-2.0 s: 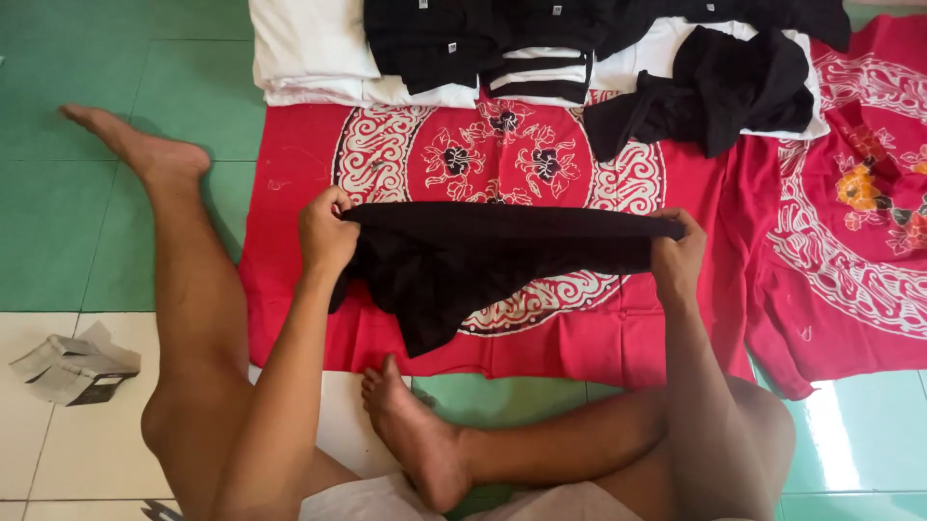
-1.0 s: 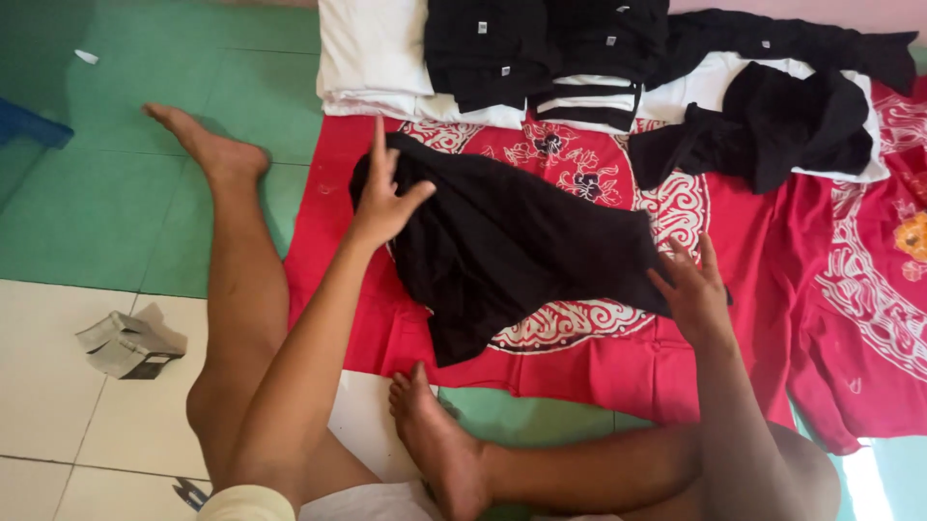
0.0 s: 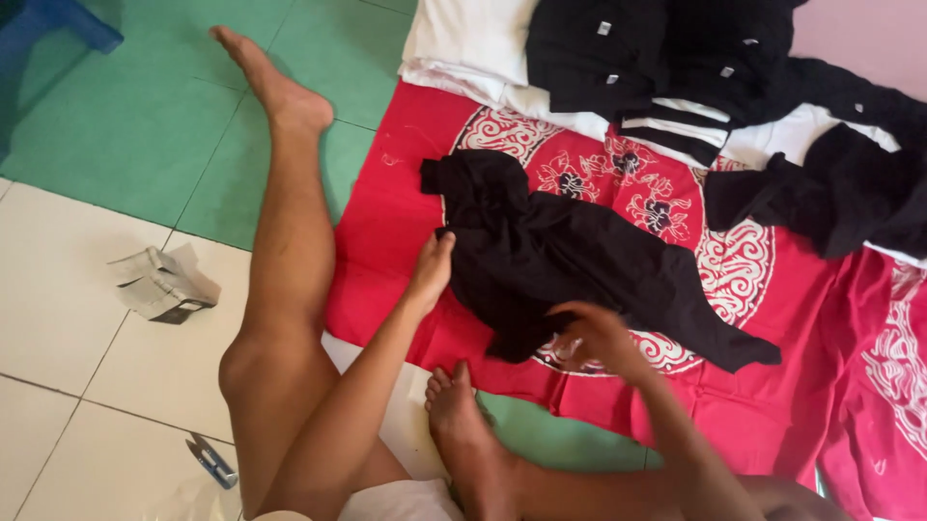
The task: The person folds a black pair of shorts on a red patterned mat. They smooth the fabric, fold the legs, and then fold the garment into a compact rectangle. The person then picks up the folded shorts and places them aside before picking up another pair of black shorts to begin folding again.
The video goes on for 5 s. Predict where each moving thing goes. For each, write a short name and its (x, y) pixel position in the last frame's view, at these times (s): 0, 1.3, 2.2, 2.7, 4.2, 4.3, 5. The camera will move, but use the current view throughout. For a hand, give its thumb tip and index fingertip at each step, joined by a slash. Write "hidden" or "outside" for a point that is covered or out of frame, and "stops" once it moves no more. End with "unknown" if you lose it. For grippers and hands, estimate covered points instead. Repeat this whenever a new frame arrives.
black garment with yellow logo: (572, 260) (539, 248) (527, 263) (552, 259) (568, 284) (567, 287) (566, 296)
left hand: (209, 45)/(219, 48) (257, 44)/(260, 60) (255, 32)/(253, 50) (280, 34)/(292, 42) (194, 48)/(216, 62) (200, 40)/(214, 56) (203, 47)/(227, 59)
right hand: (568, 340)/(552, 316) (722, 323)/(721, 321) (714, 231)/(705, 227) (738, 315)/(751, 312) (740, 412)/(731, 407) (746, 412)/(737, 407) (771, 421)/(760, 412)

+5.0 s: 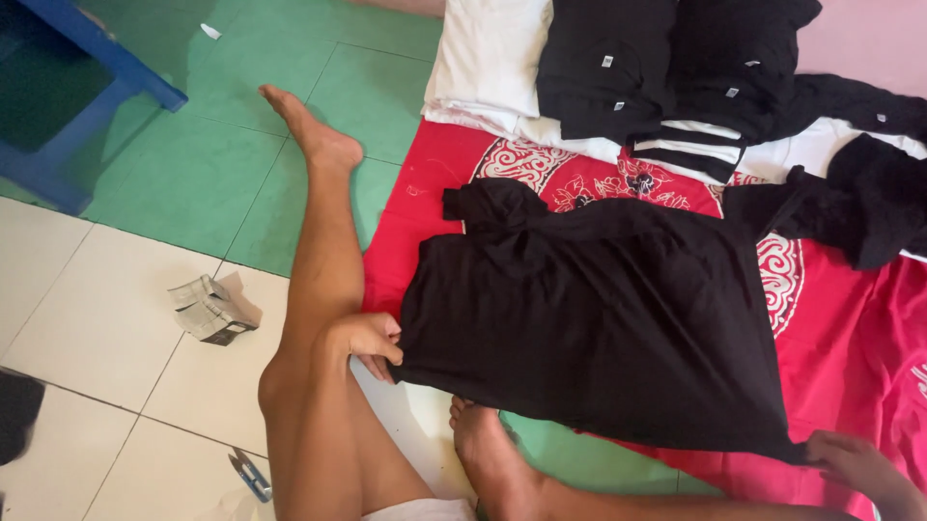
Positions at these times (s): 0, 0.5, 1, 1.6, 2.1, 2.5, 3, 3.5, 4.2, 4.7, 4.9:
black garment with yellow logo: (591, 316) (607, 281) (601, 277) (585, 270) (579, 296) (578, 303) (581, 302) (580, 300) (577, 300) (589, 304) (585, 306)
left hand: (255, 100)/(274, 109) (266, 87)/(269, 97) (271, 88)/(276, 101) (271, 92)/(276, 100) (270, 92)/(275, 101) (276, 95)/(280, 102) (297, 91)/(298, 107) (307, 96)/(301, 114) (351, 119)/(319, 109) (293, 95)/(303, 104) (268, 113)/(286, 99)
right hand: (818, 442)/(805, 433) (824, 342)/(820, 352) (766, 390)/(782, 387) (773, 358)/(771, 361) (822, 412)/(804, 393) (780, 393)/(792, 409) (762, 378)/(765, 374) (746, 364)/(772, 362) (785, 434)/(782, 436) (756, 424)/(782, 419) (762, 415)/(781, 408)

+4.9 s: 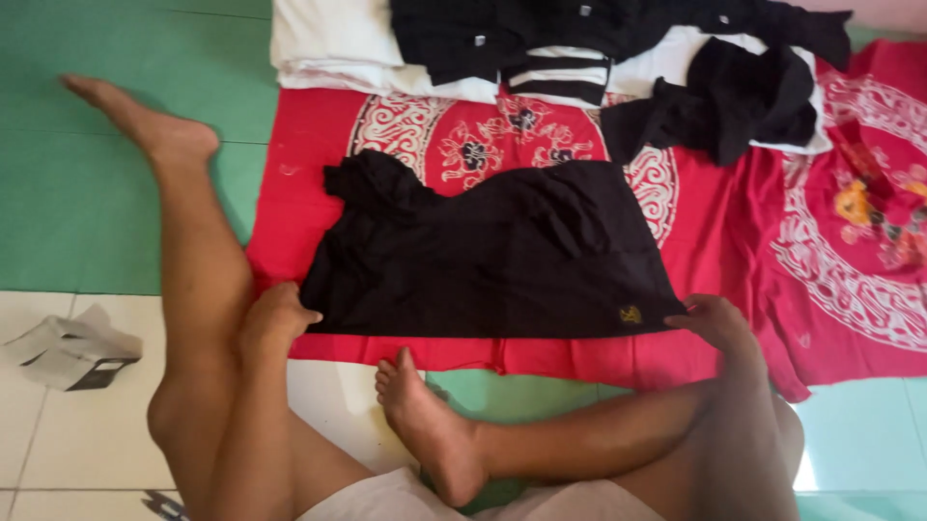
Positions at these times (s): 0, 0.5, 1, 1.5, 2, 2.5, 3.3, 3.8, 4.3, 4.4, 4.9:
black garment with yellow logo: (490, 260) (485, 259) (482, 257) (476, 260) (478, 267) (473, 262) (472, 257) (478, 253) (482, 281) (482, 281) (492, 292)
left hand: (55, 115)/(90, 94) (65, 88)/(91, 94) (67, 87)/(98, 104) (28, 89)/(77, 104) (32, 74)/(84, 94) (58, 92)/(98, 107) (114, 93)/(142, 97) (42, 100)/(75, 100) (59, 88)/(88, 107) (65, 80)/(94, 105) (91, 49)/(115, 93)
right hand: (667, 321)/(682, 310) (663, 326)/(667, 320) (673, 276)/(690, 260) (647, 276)/(646, 258) (650, 296)/(672, 282) (649, 297)/(657, 286) (654, 330)/(657, 320) (698, 316)/(694, 316) (679, 293)/(691, 289) (657, 268)/(664, 255) (607, 190)/(604, 175)

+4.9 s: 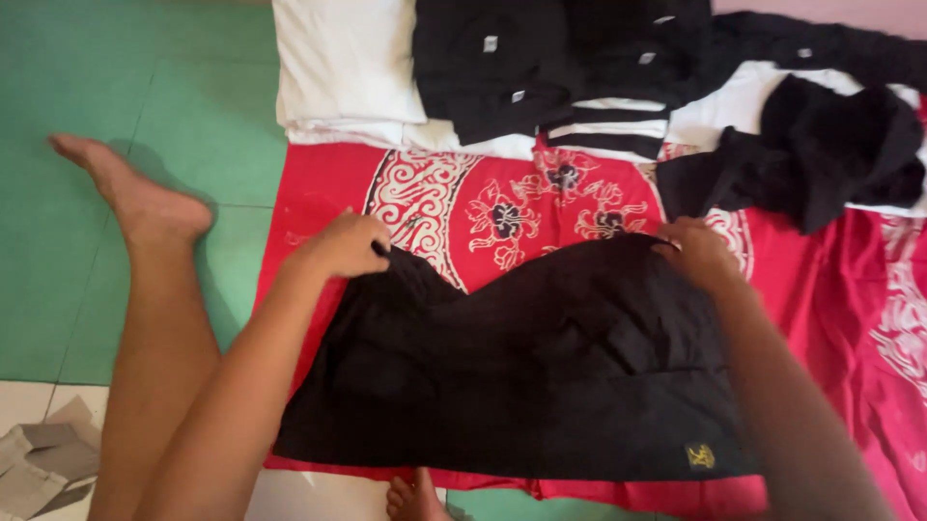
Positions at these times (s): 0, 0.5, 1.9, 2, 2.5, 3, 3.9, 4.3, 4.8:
black garment with yellow logo: (521, 365) (545, 355) (545, 386) (545, 386) (538, 387) (530, 388) (513, 392) (522, 425) (522, 425)
left hand: (46, 144)/(93, 173) (51, 150)/(99, 164) outside/(11, 179) outside/(15, 177) outside/(22, 171) outside/(60, 161) (85, 165)/(116, 182) (25, 183)/(82, 172) outside/(25, 179)
right hand: (658, 252)/(654, 234) (730, 246)/(732, 242) (745, 380)/(748, 378) (747, 367)/(753, 366) (736, 376)/(750, 364) (730, 375)/(745, 361) (749, 310)/(751, 340) (651, 356)/(657, 327) (478, 414)/(469, 404)

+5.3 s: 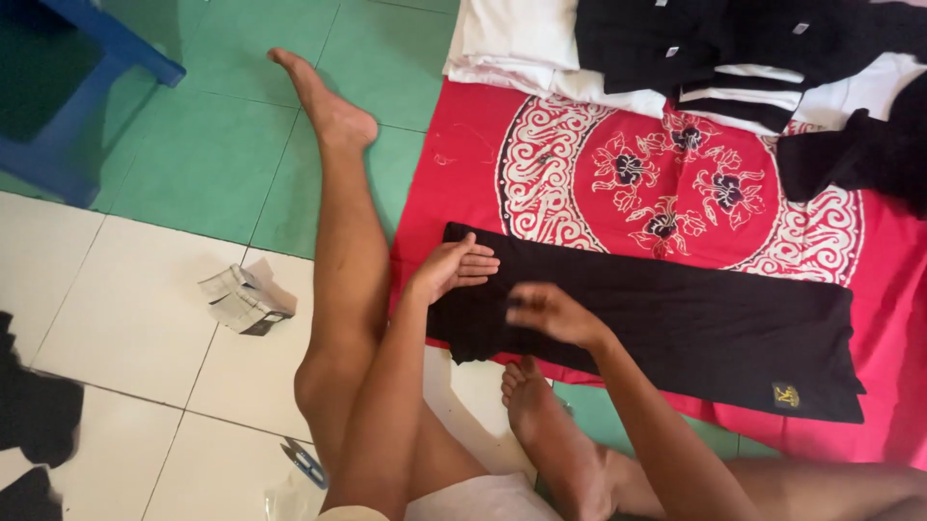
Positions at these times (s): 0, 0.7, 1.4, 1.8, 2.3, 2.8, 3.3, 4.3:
black garment with yellow logo: (645, 321) (636, 320) (591, 312) (582, 313) (585, 314) (587, 314) (582, 313) (615, 320)
left hand: (265, 56)/(281, 66) (282, 58)/(300, 64) (363, 117)/(350, 103) (511, 290)/(499, 244) (644, 295)/(651, 274) (702, 287)/(723, 308) (728, 320)/(706, 301) (734, 352)/(727, 295)
right hand: (509, 311)/(510, 311) (559, 270)/(573, 258) (789, 336)/(840, 307) (804, 338)/(845, 338) (793, 341)/(815, 328) (754, 340)/(784, 281) (752, 332)/(769, 312) (751, 304)/(765, 273)

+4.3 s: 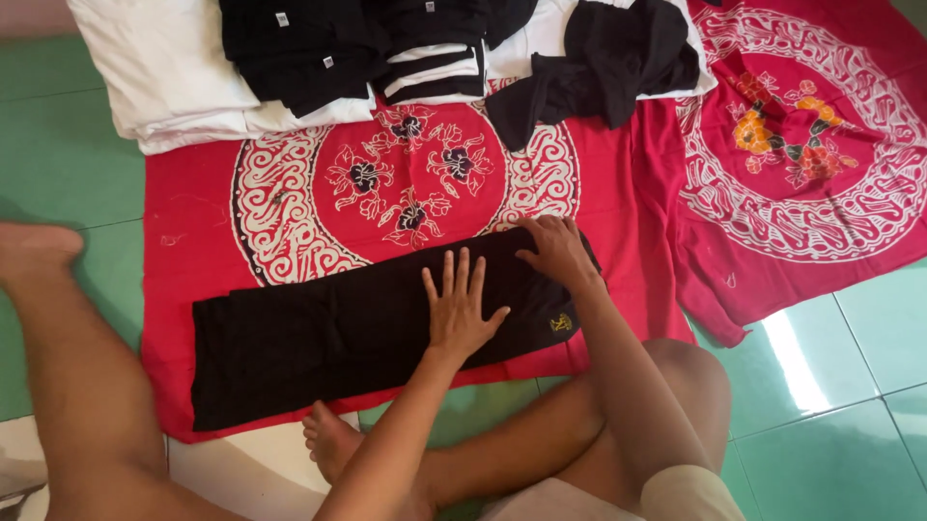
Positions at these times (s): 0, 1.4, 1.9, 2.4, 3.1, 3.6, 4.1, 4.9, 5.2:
black garment with yellow logo: (394, 326) (391, 331) (384, 334) (391, 331) (398, 327) (397, 329) (362, 331) (353, 336) (355, 338)
left hand: (506, 308)/(482, 260) (502, 315)/(475, 267) (502, 315)/(475, 266) (509, 333)/(474, 268) (509, 333)/(473, 267) (506, 330)/(473, 263) (438, 263)/(480, 277) (407, 244)/(454, 265) (448, 286)/(420, 275)
right hand: (518, 255)/(518, 223) (582, 301)/(602, 288) (571, 278)/(587, 257) (613, 272)/(631, 270) (564, 286)/(592, 268) (566, 280)/(576, 275) (489, 320)/(503, 232) (447, 357)/(434, 341) (487, 286)/(484, 266)

